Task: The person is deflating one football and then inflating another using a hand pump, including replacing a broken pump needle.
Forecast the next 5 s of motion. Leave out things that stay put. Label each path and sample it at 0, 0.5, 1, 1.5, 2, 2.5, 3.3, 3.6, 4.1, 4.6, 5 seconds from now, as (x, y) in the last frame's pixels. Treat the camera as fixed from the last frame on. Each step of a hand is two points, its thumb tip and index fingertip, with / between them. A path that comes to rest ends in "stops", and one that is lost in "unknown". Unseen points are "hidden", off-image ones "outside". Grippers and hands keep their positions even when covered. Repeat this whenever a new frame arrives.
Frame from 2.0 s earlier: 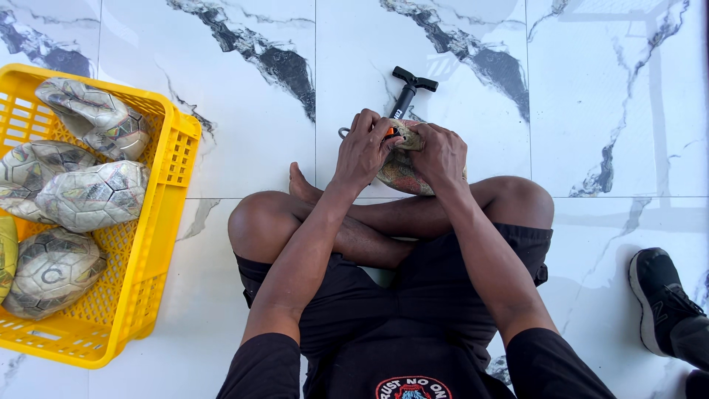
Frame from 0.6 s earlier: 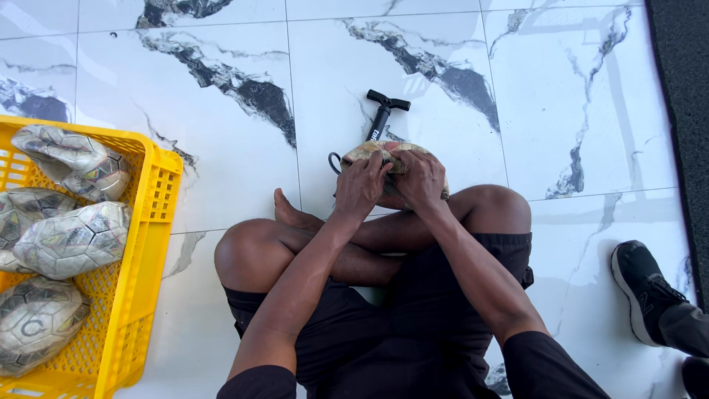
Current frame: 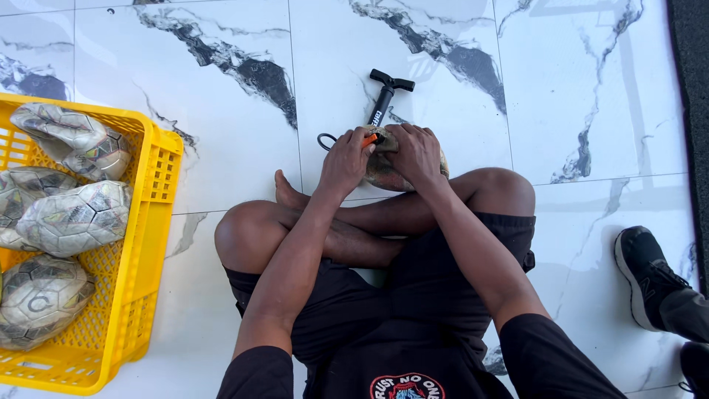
worn multicolored deflated football: (399, 163) (398, 163) (396, 155) (409, 123) (435, 121) (425, 140) (391, 135) (384, 116) stops
black hand pump with hose: (376, 120) (374, 120) (374, 116) (366, 134) (363, 129) (306, 144) (318, 169) (324, 162) (342, 155) (366, 152) (406, 152)
left hand: (377, 144)/(369, 137) (379, 143)/(371, 136) (378, 143)/(368, 137) (328, 92)/(327, 97) (346, 165)/(325, 143) (272, 149)/(270, 117) (236, 116)/(249, 129) (238, 114)/(253, 126) (264, 115)/(274, 123) (265, 113)/(280, 124) (245, 114)/(263, 128)
right hand: (389, 149)/(388, 129) (387, 149)/(386, 133) (385, 153)/(386, 133) (401, 134)/(410, 112) (416, 119)/(430, 99) (409, 117)/(423, 100) (398, 137)/(412, 107) (419, 120)/(426, 110) (406, 142)/(412, 151) (443, 134)/(443, 144) (482, 130)/(480, 142)

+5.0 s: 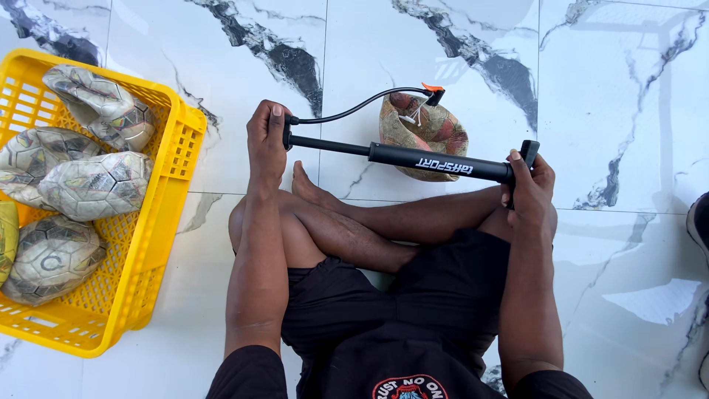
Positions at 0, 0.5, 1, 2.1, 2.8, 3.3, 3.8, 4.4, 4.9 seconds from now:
black hand pump with hose: (434, 163) (417, 163) (395, 161) (392, 162) (420, 152) (461, 189) (488, 157) (473, 157) (441, 168)
left hand: (276, 104)/(292, 120) (321, 115)/(322, 123) (322, 115)/(327, 127) (339, 120)/(330, 128) (341, 133)/(342, 144) (404, 207)/(406, 208) (385, 201)/(403, 205) (373, 208)/(386, 209) (384, 204)/(393, 202)
right hand: (514, 148)/(509, 159) (479, 153)/(484, 158) (454, 156)/(463, 158) (451, 158)/(460, 159) (480, 167)/(491, 149) (521, 154)/(493, 146) (556, 108)/(520, 109) (530, 106)/(505, 113) (421, 157)/(428, 166)

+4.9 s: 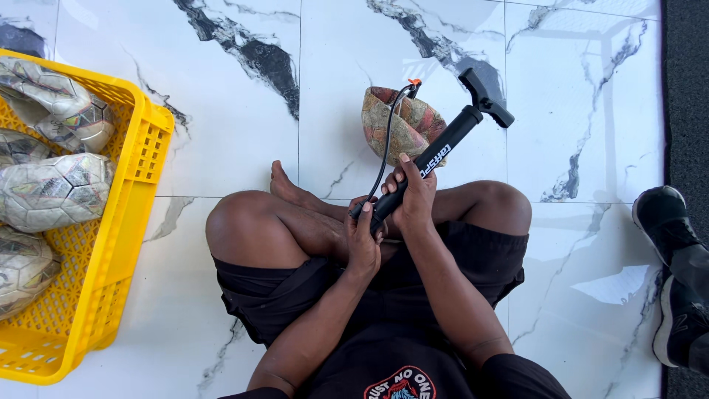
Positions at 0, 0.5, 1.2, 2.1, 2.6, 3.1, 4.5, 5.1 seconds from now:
black hand pump with hose: (423, 165) (494, 107) (430, 161) (439, 161) (428, 154) (463, 155) (439, 179) (482, 158)
left hand: (367, 202)/(376, 200) (371, 206)/(394, 192) (361, 203)/(381, 193) (348, 206)/(368, 197) (347, 195)/(356, 198) (315, 194)/(329, 193) (314, 194)/(330, 193) (310, 188)/(334, 197)
right hand: (402, 154)/(409, 163) (470, 100)/(474, 111) (402, 159)/(412, 163) (411, 154)/(419, 160) (416, 148)/(416, 149) (452, 138)/(446, 148) (416, 163)/(418, 172) (460, 141)/(460, 156)

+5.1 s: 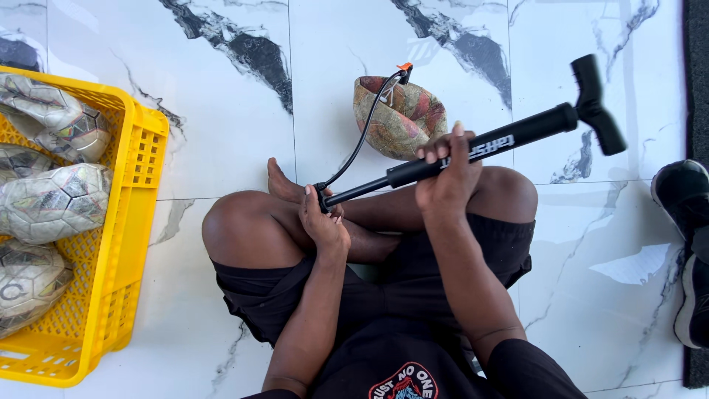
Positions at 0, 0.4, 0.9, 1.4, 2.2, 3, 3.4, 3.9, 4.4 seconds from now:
black hand pump with hose: (480, 146) (455, 158) (390, 175) (493, 129) (411, 167) (414, 166) (471, 139) (429, 162) (452, 152)
left hand: (304, 187)/(329, 194) (308, 194)/(329, 198) (306, 194)/(326, 195) (308, 188)/(330, 191) (321, 184)/(340, 187) (323, 188)/(345, 192) (313, 186)/(337, 190) (319, 193)/(342, 195) (316, 186)/(339, 190)
right hand: (455, 130)/(455, 146) (430, 144)/(433, 157) (356, 166)/(362, 177) (460, 115)/(463, 133) (389, 152)/(394, 162) (388, 151)/(395, 162) (442, 125)/(448, 138) (403, 149)/(409, 159) (426, 137)/(430, 150)

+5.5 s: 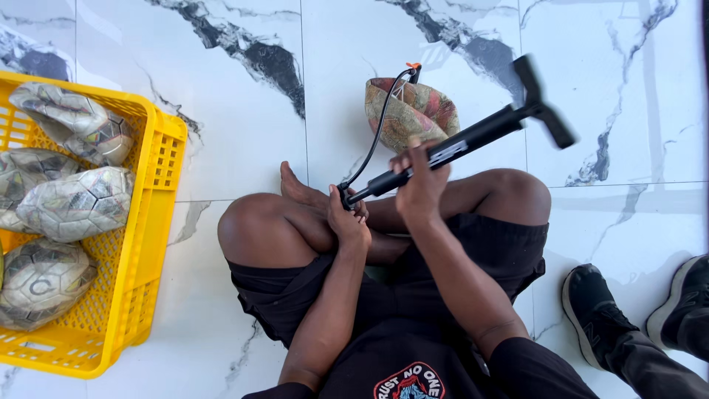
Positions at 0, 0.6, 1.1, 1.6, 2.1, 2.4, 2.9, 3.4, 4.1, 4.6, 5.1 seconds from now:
worn multicolored deflated football: (411, 115) (411, 115) (411, 115) (411, 115) (411, 115) (411, 115) (411, 115) (411, 115) (409, 109) (395, 107) (392, 111)
black hand pump with hose: (445, 151) (428, 152) (440, 149) (468, 137) (456, 140) (466, 142) (448, 144) (435, 150) (348, 166) (353, 172) (347, 166)
left hand: (329, 188)/(351, 191) (334, 190)/(356, 195) (351, 155)/(371, 162) (319, 157)/(333, 160) (376, 159)/(381, 166) (314, 154)/(331, 161) (382, 164)/(388, 165) (377, 154)/(374, 158) (313, 110)/(307, 113) (325, 116)/(316, 113) (329, 115)/(317, 110)
right hand: (411, 141)/(417, 151) (397, 142)/(404, 156) (412, 132)/(417, 146) (457, 119)/(457, 129) (447, 123)/(446, 134) (454, 125)/(453, 137) (430, 131)/(432, 142) (419, 136)/(409, 143) (425, 98)/(445, 89) (407, 95)/(421, 99) (405, 96)/(416, 94)

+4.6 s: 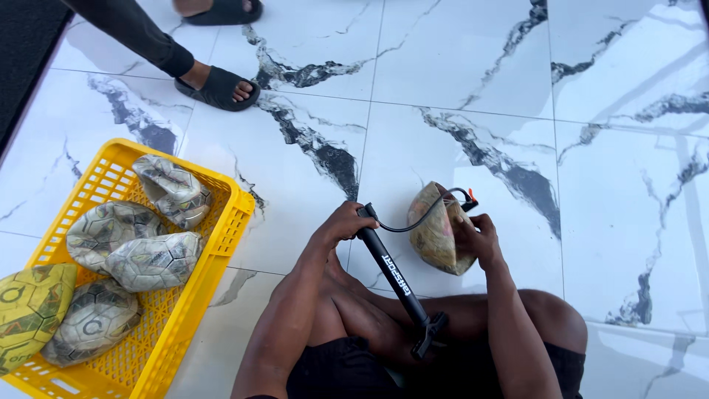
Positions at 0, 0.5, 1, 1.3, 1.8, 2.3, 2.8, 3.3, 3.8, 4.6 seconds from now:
left hand: (377, 223)/(368, 217) (380, 222)/(370, 214) (382, 206)/(365, 213) stops

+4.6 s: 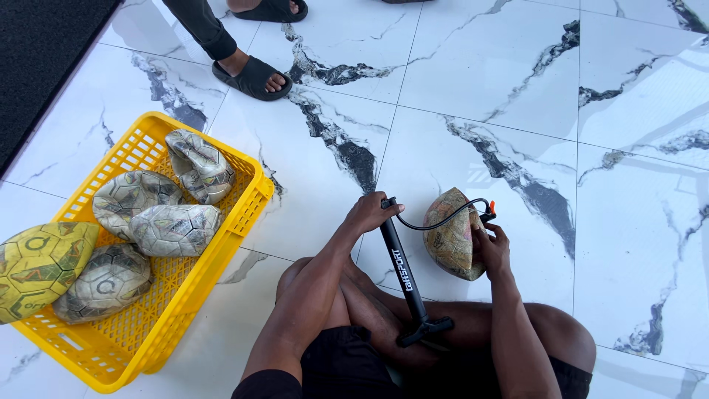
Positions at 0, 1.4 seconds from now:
worn multicolored deflated football: (454, 234) (468, 236)
right hand: (470, 222)/(479, 224) outside

